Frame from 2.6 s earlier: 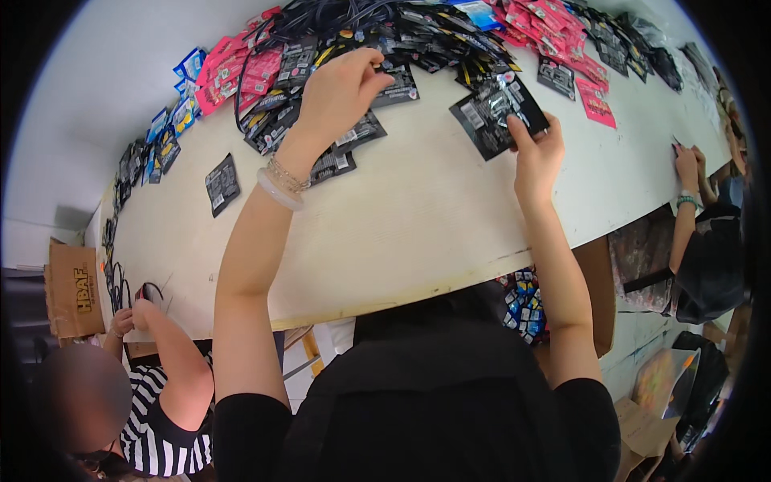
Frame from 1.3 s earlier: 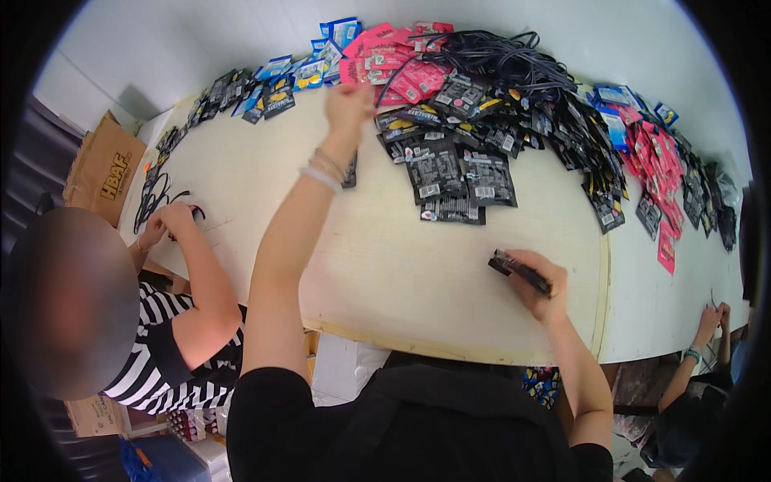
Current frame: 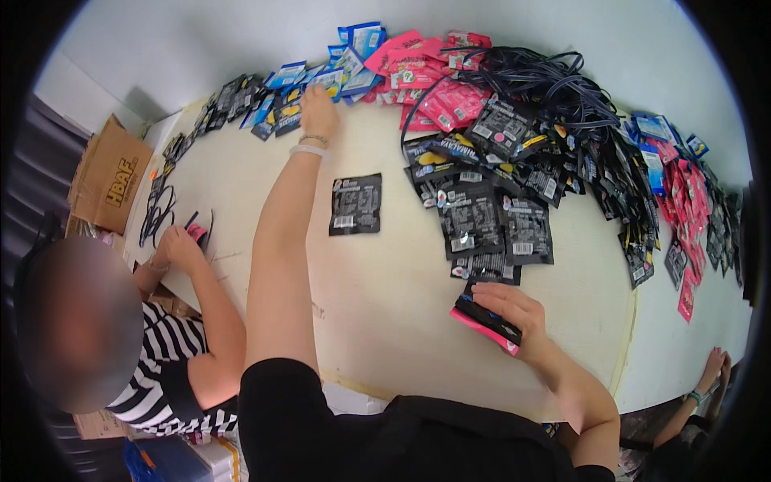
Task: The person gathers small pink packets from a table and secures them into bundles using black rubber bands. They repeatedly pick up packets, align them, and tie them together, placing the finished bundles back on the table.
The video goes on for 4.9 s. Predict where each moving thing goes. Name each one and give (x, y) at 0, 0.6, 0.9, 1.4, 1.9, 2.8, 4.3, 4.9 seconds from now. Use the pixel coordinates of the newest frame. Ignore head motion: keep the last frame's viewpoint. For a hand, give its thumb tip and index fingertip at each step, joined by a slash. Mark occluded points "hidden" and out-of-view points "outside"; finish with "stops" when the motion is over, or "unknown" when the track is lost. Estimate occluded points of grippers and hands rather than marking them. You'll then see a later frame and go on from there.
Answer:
stack of candy packets: (485, 321) (490, 311) (490, 305) (535, 324) (490, 383) (491, 368) (498, 358) (526, 363)
blue candy packet: (323, 84) (332, 88) (342, 147) (451, 224) (492, 383) hidden hidden hidden
left hand: (333, 99)/(326, 88) (348, 106)/(335, 104) (357, 155)/(324, 149) (423, 222)/(426, 194) (487, 394)/(502, 362) (491, 380)/(489, 351) (494, 386)/(507, 330) (509, 417)/(536, 327)
right hand: (479, 332)/(478, 302) (483, 317)/(483, 290) (485, 310)/(486, 287) (517, 345)/(529, 270) (481, 386)/(502, 326) (487, 385)/(494, 348) (520, 341)/(533, 317) (535, 368)/(528, 328)

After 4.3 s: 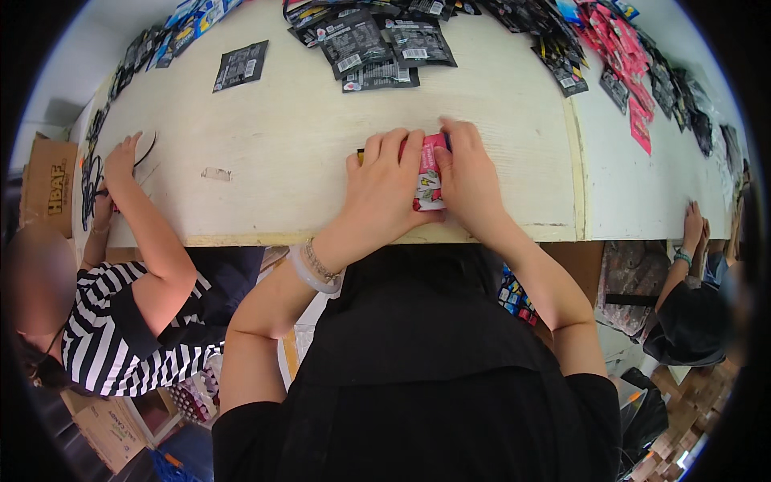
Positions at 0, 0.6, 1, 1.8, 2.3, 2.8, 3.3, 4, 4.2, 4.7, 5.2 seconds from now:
stack of candy packets: (424, 172) (451, 157) (397, 235) (424, 202) (284, 148) (271, 124) (311, 118) (403, 165) (403, 166) (385, 150) (368, 132)
dark navy ribbon: outside outside outside outside outside outside outside (410, 116) (474, 160) (405, 148) (369, 177)
left hand: (434, 211)/(419, 133) (450, 217)/(423, 76) (397, 255)/(417, 198) (402, 206)/(391, 143) (307, 144)/(295, 102) (267, 121)/(273, 109) (305, 111)/(314, 98) (403, 161)/(418, 149) (398, 159)/(408, 143) (395, 154)/(415, 154) (339, 103)/(375, 104)
right hand: (442, 146)/(446, 118) (459, 150)/(442, 125) (438, 251)/(409, 199) (408, 238)/(399, 196) (299, 172)/(290, 129) (320, 18)/(332, 8) (322, 14)/(320, 13) (437, 127)/(437, 143) (465, 49)/(454, 64) (415, 158)/(413, 169) (434, 197)/(424, 199)

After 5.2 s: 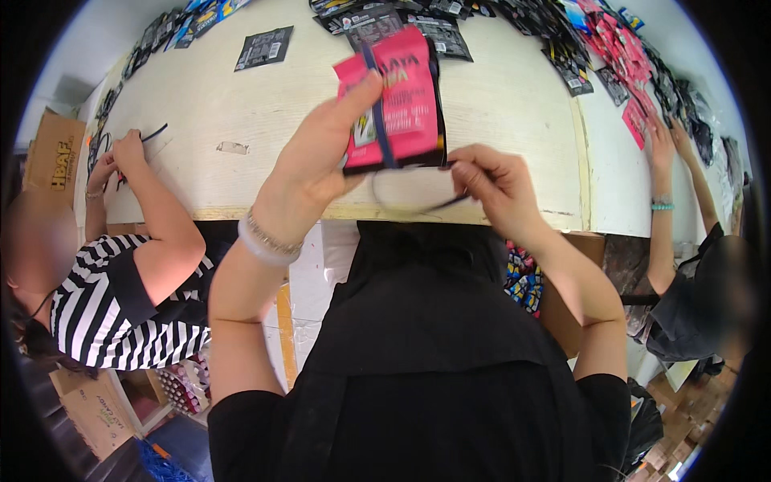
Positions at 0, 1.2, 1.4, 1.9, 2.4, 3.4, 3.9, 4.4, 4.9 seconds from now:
stack of candy packets: (390, 102) (330, 343) (207, 462) (238, 319) (260, 282) (314, 220) (331, 260) (314, 260) (368, 269)
dark navy ribbon: (385, 151) (396, 169) (304, 123) (304, 214) (287, 203) (331, 255) (342, 238) (354, 183) (348, 236)
left hand: (366, 73)/(397, 80) (297, 402)/(320, 270) (249, 434)/(269, 266) (217, 312)/(230, 247) (236, 266)/(258, 224) (280, 199)/(322, 194) (310, 226)/(351, 227) (270, 200)/(330, 216) (370, 265)/(370, 238)
right hand: (449, 169)/(439, 172) (446, 217)/(398, 217) (390, 221)/(338, 231) (343, 278)/(326, 275) (309, 254)/(305, 244) (360, 260)/(357, 254) (399, 224)/(393, 221) (400, 205)/(404, 185) (403, 261)/(390, 264)

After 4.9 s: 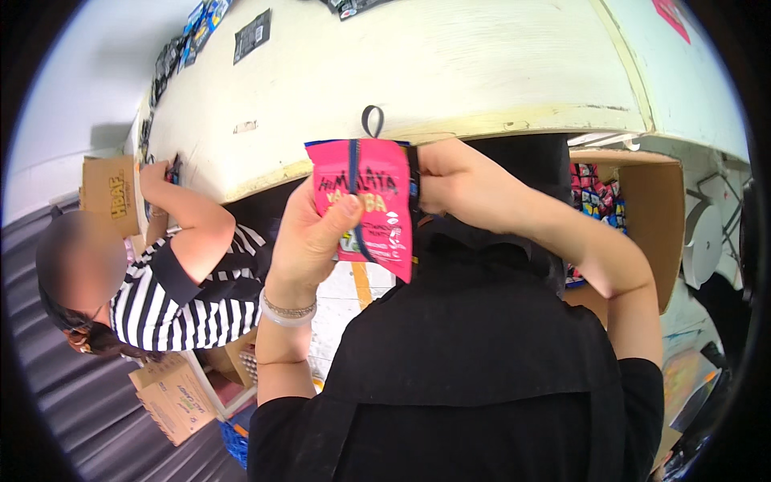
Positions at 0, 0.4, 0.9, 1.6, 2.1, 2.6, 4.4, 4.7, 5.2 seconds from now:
stack of candy packets: (364, 202) (436, 236) (441, 268) (456, 224) (449, 223) (402, 76) (398, 104) (402, 121) (416, 130)
dark navy ribbon: (354, 175) (435, 222) (445, 265) (461, 226) (447, 225) (396, 78) (391, 88) (397, 111) (407, 110)
left hand: (357, 195)/(367, 168) (434, 245)/(427, 219) (399, 238)/(409, 266) (420, 221)/(416, 201) (416, 216)/(416, 198) (370, 71)/(352, 55) (401, 96)/(403, 102) (422, 127)/(411, 108) (434, 135)/(425, 118)
right hand: (412, 190)/(401, 197) (445, 247)/(449, 238) (462, 257)/(467, 272) (480, 222)/(486, 248) (453, 254)/(484, 260) (407, 81)/(442, 115) (418, 93)/(409, 76) (426, 120)/(417, 110) (439, 104)/(415, 102)

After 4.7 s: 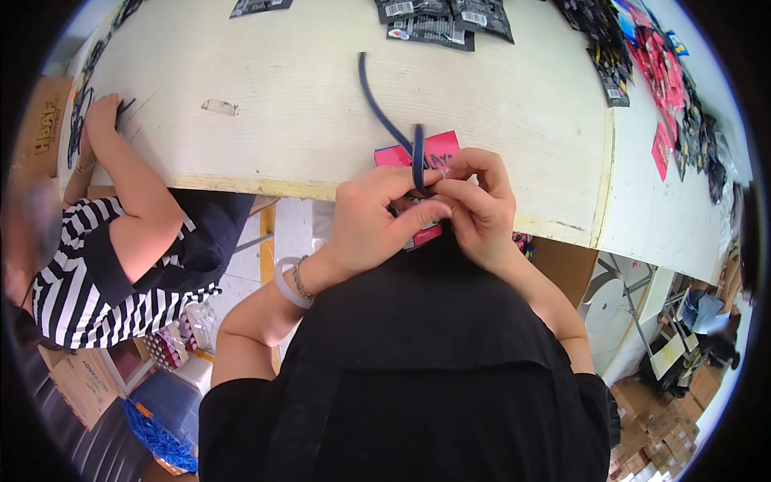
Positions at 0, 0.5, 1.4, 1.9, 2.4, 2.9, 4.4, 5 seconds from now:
stack of candy packets: (420, 187) (435, 208) (449, 209) (454, 207) (457, 203) (463, 207) (456, 194) (438, 187)
dark navy ribbon: (419, 175) (433, 184) (453, 202) (459, 208) (452, 198) (467, 209) (459, 202) (441, 193)
left hand: (439, 205)/(433, 179) (450, 219)/(444, 196) (450, 181)/(437, 180) (452, 226)/(451, 195) (473, 219)/(456, 208) (464, 214)/(447, 213) (446, 209)/(438, 196) (403, 203)/(394, 207)
right hand: (438, 192)/(440, 185) (463, 193)/(451, 188) (463, 216)/(458, 186) (477, 206)/(465, 201) (480, 212)/(469, 204) (489, 197)/(488, 193) (473, 207)/(463, 202) (468, 191)/(455, 173)

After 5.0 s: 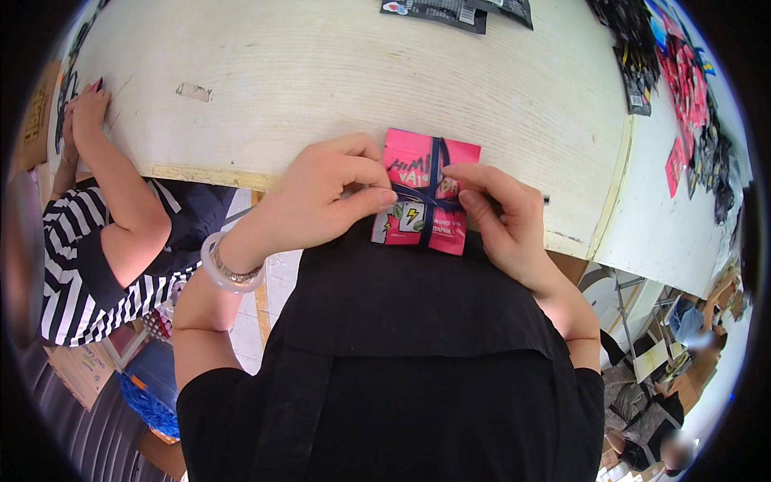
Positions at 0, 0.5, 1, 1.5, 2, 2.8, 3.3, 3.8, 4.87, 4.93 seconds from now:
stack of candy packets: (428, 192) (415, 187) (405, 193) (407, 196) (402, 203) (416, 197) (415, 197) (419, 197) (411, 202) (409, 202)
dark navy ribbon: (430, 199) (417, 202) (403, 201) (406, 209) (405, 199) (414, 205) (418, 197) (426, 201) (414, 207) (413, 208)
left hand: (388, 208)/(377, 211) (340, 226)/(328, 225) (365, 222)/(368, 214) (373, 202)/(393, 204) (393, 218)/(392, 199) (406, 196)/(417, 184) (403, 195)/(416, 182) (408, 203)/(412, 192) (361, 196)/(361, 195) (360, 198)/(359, 198)
right hand: (461, 198)/(448, 179) (462, 222)/(414, 181) (453, 227)/(407, 195) (455, 225)/(409, 194) (429, 206)/(416, 192) (428, 215)/(423, 199) (432, 204)/(431, 191) (432, 204)/(425, 184) (464, 224)/(462, 211) (465, 226)/(463, 214)

